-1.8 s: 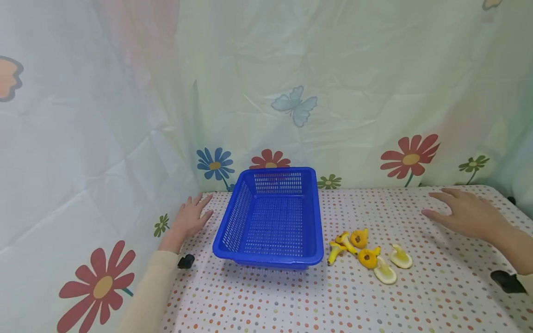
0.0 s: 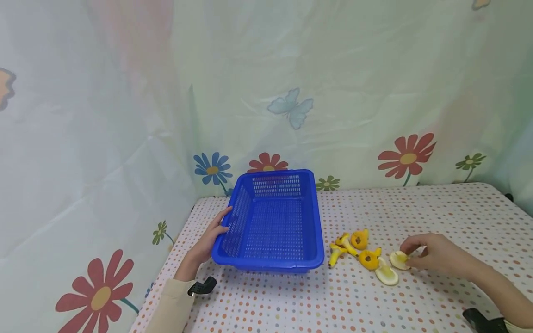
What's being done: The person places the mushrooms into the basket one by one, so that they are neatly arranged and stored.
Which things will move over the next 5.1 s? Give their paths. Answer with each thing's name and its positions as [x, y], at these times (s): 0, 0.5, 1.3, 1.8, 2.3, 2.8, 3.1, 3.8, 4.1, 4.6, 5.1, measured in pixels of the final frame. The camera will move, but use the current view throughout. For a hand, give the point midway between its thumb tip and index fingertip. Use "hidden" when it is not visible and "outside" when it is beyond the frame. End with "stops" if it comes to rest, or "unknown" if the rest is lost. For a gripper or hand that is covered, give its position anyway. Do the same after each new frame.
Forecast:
yellow toy mushroom: [400, 260] [398, 262] [410, 277] [396, 264] [402, 262] [402, 258] [392, 241] [320, 186] [292, 177] [263, 182] [262, 190]
right hand: [413, 260] [407, 252] [414, 269] [410, 262] [411, 261] [408, 256] [400, 238] [330, 185] [302, 176] [273, 180] [273, 187]

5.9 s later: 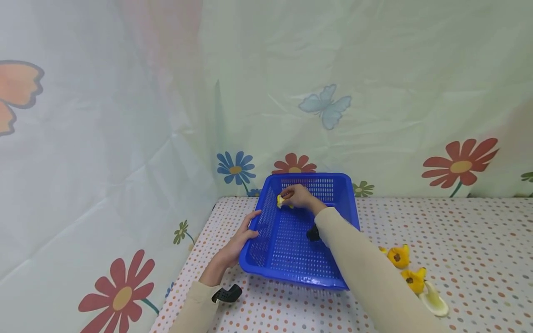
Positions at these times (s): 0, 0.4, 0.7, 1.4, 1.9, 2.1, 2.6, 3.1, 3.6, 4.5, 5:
right hand: [293, 199] [294, 202] [296, 201] [297, 201] [296, 202] [298, 198] [302, 176] [331, 175] [385, 206] [437, 281] [442, 288]

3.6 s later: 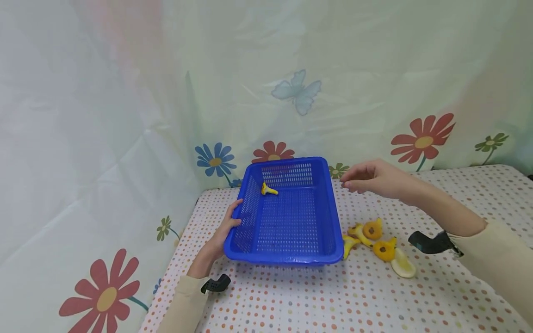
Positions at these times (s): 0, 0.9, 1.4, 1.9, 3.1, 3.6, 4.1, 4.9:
yellow toy mushroom: [402, 265] [402, 265] [404, 262] [410, 253] [407, 232] [404, 228] [405, 224] [374, 195]
right hand: [355, 185] [404, 249] [408, 254] [423, 240] [417, 229] [413, 227] [415, 222] [385, 193]

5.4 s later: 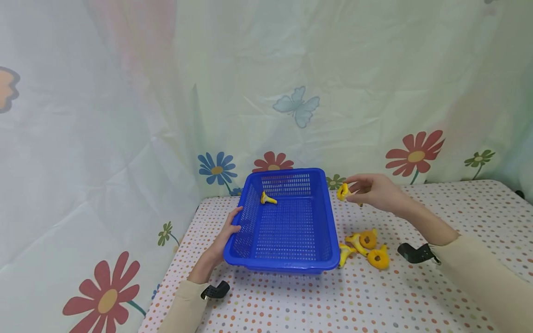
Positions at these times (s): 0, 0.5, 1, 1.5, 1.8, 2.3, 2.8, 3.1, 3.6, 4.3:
yellow toy mushroom: [346, 192] [314, 181] [281, 174] [267, 176] [265, 180] [263, 187] [264, 195] [264, 197] [264, 204] [266, 207]
right hand: [356, 190] [326, 180] [291, 173] [277, 175] [274, 179] [273, 186] [274, 193] [274, 196] [275, 202] [276, 206]

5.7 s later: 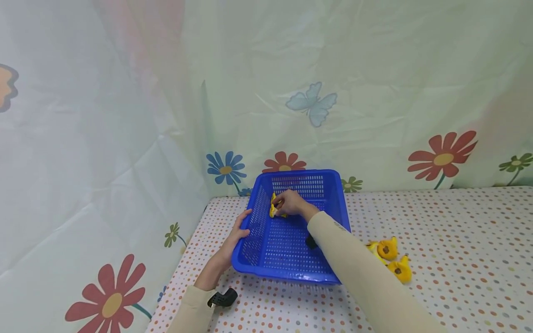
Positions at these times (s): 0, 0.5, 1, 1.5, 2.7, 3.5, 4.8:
yellow toy mushroom: [387, 248] [387, 248] [387, 248] [387, 248] [387, 248] [387, 248] [386, 229]
right hand: [286, 209] [286, 209] [285, 195] [288, 173] [386, 223] [401, 239] [396, 226]

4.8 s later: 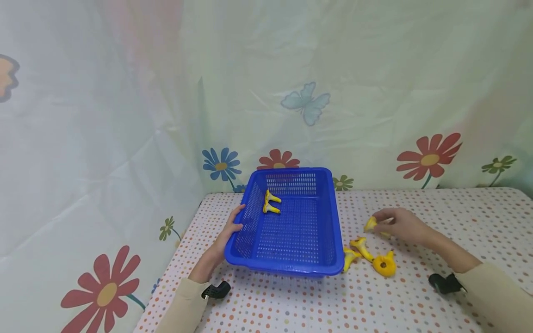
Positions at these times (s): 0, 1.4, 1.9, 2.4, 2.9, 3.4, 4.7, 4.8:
yellow toy mushroom: [374, 225] [370, 198] [349, 188] [318, 185] [289, 179] [272, 181] [263, 206] [264, 207]
right hand: [384, 223] [382, 201] [357, 185] [325, 184] [296, 178] [280, 181] [273, 204] [273, 205]

